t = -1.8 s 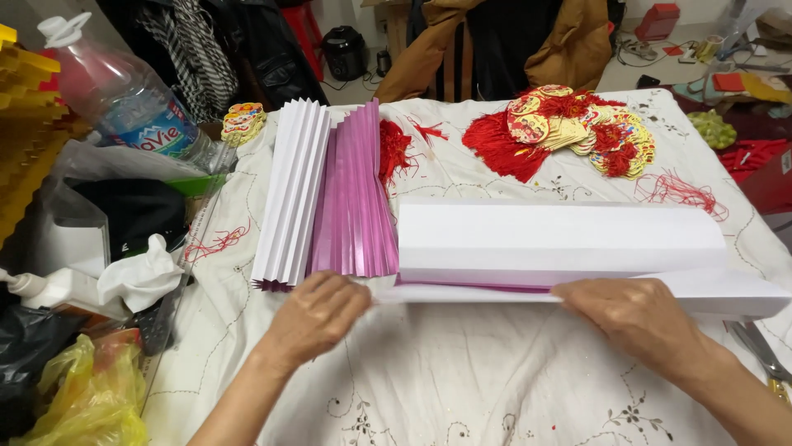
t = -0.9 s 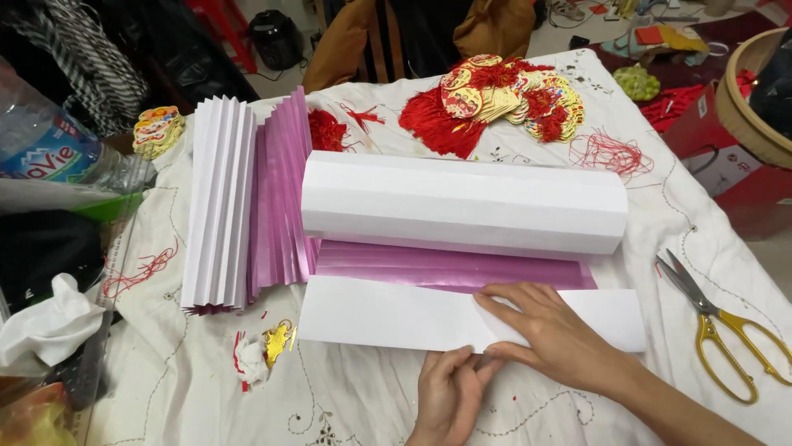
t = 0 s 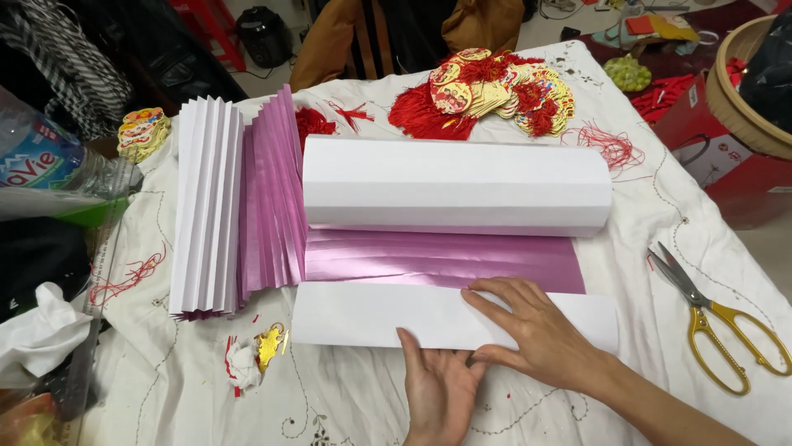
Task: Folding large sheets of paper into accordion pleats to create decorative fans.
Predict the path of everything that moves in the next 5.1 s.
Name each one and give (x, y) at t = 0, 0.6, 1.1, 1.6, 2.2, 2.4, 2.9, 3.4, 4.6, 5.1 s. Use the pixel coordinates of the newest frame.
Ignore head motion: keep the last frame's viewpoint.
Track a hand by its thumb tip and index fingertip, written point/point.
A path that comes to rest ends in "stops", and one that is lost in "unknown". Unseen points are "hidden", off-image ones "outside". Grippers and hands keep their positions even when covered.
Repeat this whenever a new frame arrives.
large creased white and metallic pink paper sheet: (454, 244) (466, 250) (468, 244) (484, 246) (491, 245) (489, 248) (486, 258) (490, 253) (483, 244) (479, 240)
left hand: (397, 327)/(447, 301) (409, 331)/(444, 298) (419, 326)/(455, 298) (488, 328)/(478, 284) (489, 315)/(485, 286) (472, 306)/(470, 284) (513, 321)/(519, 275) (498, 305)/(521, 277) (519, 293)/(503, 297) (512, 278)/(500, 283)
right hand: (475, 355)/(463, 292) (470, 345)/(469, 306) (473, 343)/(476, 316) (498, 322)/(501, 294) (513, 323)/(512, 282) (557, 313)/(560, 259) (604, 323)/(605, 256) (618, 317)/(615, 272) (558, 287)/(569, 286) (710, 233)/(715, 222)

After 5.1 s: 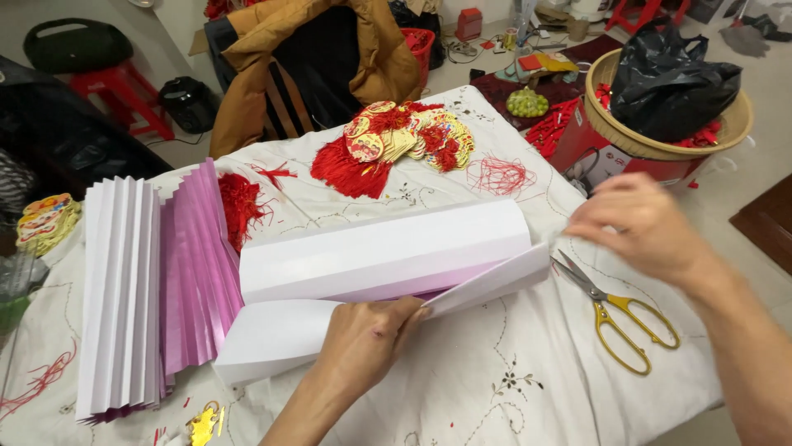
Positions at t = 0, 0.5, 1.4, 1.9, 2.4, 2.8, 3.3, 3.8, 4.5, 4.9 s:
large creased white and metallic pink paper sheet: (386, 279) (394, 279) (387, 289) (381, 292) (411, 273) (380, 273) (382, 272) (392, 279) (411, 310) (415, 313)
left hand: (420, 308)/(413, 315) (361, 371)/(347, 308) (350, 387)/(326, 345) (366, 378)/(343, 365) (256, 383)/(261, 378) (365, 387)/(402, 367) (380, 363)/(405, 367) (392, 383)/(393, 380) (404, 387)/(406, 387) (394, 393)/(433, 371)
right hand: (567, 240)/(570, 230) (488, 318)/(486, 305) (407, 365)/(389, 330) (370, 367)/(381, 361) (483, 308)/(449, 306) (421, 353)/(390, 336) (424, 357)/(409, 323) (434, 371)/(430, 364) (442, 374)/(443, 370) (439, 369)/(444, 364)

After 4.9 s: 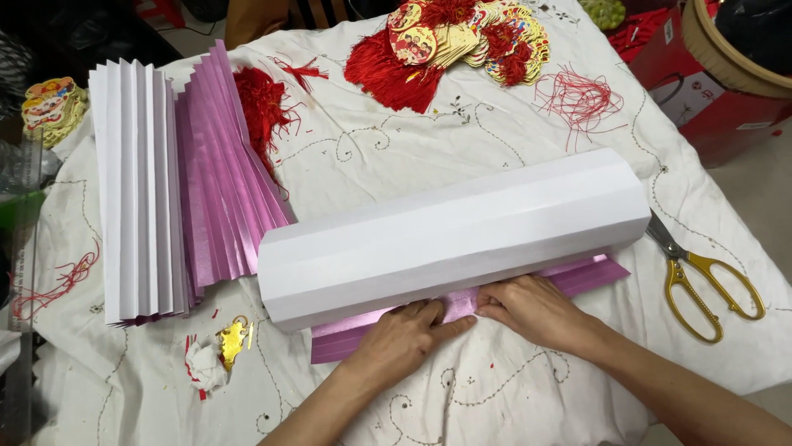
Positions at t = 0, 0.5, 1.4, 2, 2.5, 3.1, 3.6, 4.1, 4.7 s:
large creased white and metallic pink paper sheet: (458, 251) (445, 253) (432, 254) (426, 254) (424, 249) (446, 243) (472, 245) (469, 238) (467, 233)
left hand: (428, 331)/(473, 314) (427, 328)/(474, 310) (493, 335)/(514, 304) (508, 331)/(526, 299) (477, 311)/(526, 297) (498, 320)/(520, 291) (408, 339)/(403, 336) (379, 343)/(387, 329) (364, 337)/(407, 323)
right hand: (478, 312)/(483, 308) (531, 303)/(532, 299) (594, 292)/(591, 287) (582, 281)/(594, 280) (539, 342)/(538, 297) (514, 315)/(509, 283) (436, 340)/(433, 326) (430, 324)/(431, 323) (437, 343)/(410, 338)

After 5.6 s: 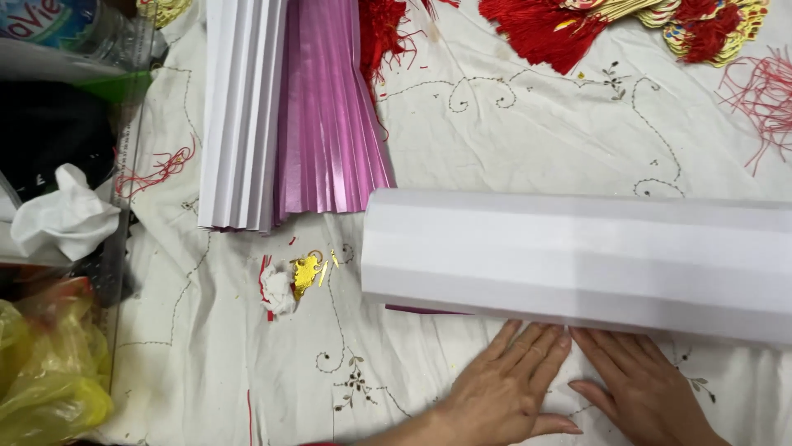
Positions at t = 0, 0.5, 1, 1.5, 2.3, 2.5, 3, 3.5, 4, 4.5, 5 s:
large creased white and metallic pink paper sheet: (592, 264) (576, 281) (584, 283) (609, 239) (648, 105) (631, 140) (649, 159) (603, 166) (575, 163) (570, 162) (559, 161)
left hand: (578, 429)/(566, 335) (493, 400)/(475, 333) (442, 375)/(424, 318) (560, 315)/(577, 292) (590, 219)/(607, 242) (572, 272)/(564, 320) (574, 303)/(589, 307) (554, 311)/(557, 315) (532, 309)/(547, 314) (522, 300)/(582, 313) (516, 293)/(587, 316)
right hand: (572, 383)/(578, 329) (583, 380)/(592, 343) (594, 356)/(596, 348) (614, 316)/(603, 314) (634, 300)/(662, 278) (670, 291)/(649, 290) (678, 312)/(674, 320) (629, 329)/(636, 324) (602, 333)/(602, 322) (620, 327)/(628, 317) (703, 330)/(695, 330)

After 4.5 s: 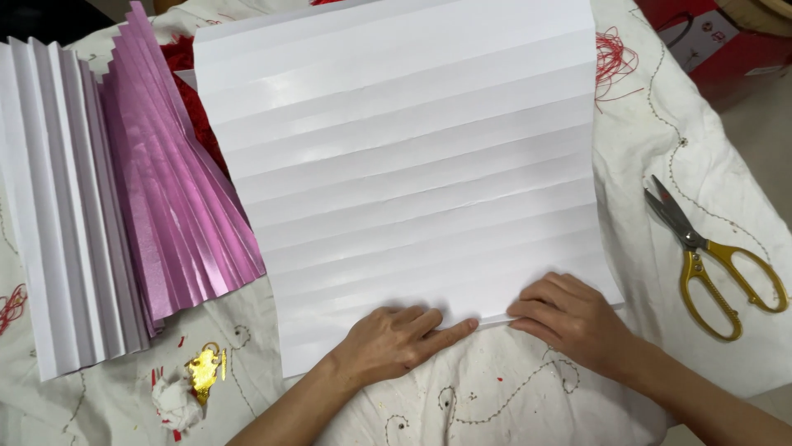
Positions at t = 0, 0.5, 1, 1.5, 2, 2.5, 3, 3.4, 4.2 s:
large creased white and metallic pink paper sheet: (418, 180) (411, 180) (417, 180) (430, 174) (423, 171) (422, 171) (415, 174) (419, 169) (438, 327)
left hand: (422, 323)/(472, 321) (414, 319)/(476, 323) (427, 324)/(471, 312) (346, 359)/(357, 348) (339, 338)/(359, 330) (379, 375)/(367, 321) (356, 354)/(378, 321) (362, 329)/(380, 321) unknown
right hand: (507, 321)/(512, 310) (578, 296)/(574, 296) (505, 362)/(496, 302) (448, 355)/(441, 331) (405, 334)/(403, 325) (407, 325)/(407, 318) (569, 353)/(562, 291) (534, 308)/(518, 301) outside

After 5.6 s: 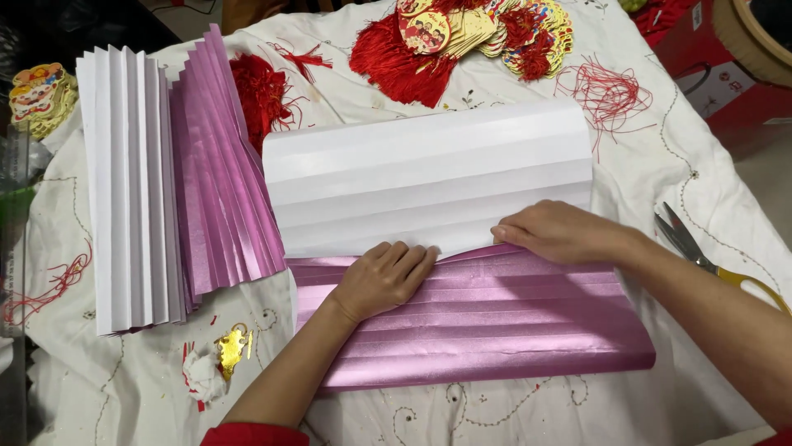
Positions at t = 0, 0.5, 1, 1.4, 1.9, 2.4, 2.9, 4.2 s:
large creased white and metallic pink paper sheet: (445, 248) (440, 252) (451, 205) (387, 93) (432, 187) (431, 189) (429, 187) (437, 178)
left hand: (426, 265)/(432, 252) (428, 268)/(435, 254) (399, 196)/(350, 218) (390, 205)/(375, 192) (441, 360)/(438, 338) (447, 337)/(450, 331) (447, 336)/(445, 334) (348, 348)/(380, 332)
right hand: (497, 225)/(500, 245) (502, 254)/(517, 282) (496, 171)/(496, 165) (722, 115)/(709, 110) (509, 326)/(504, 328) (498, 328)/(496, 322) (575, 335)/(569, 317) (568, 311)/(562, 308)

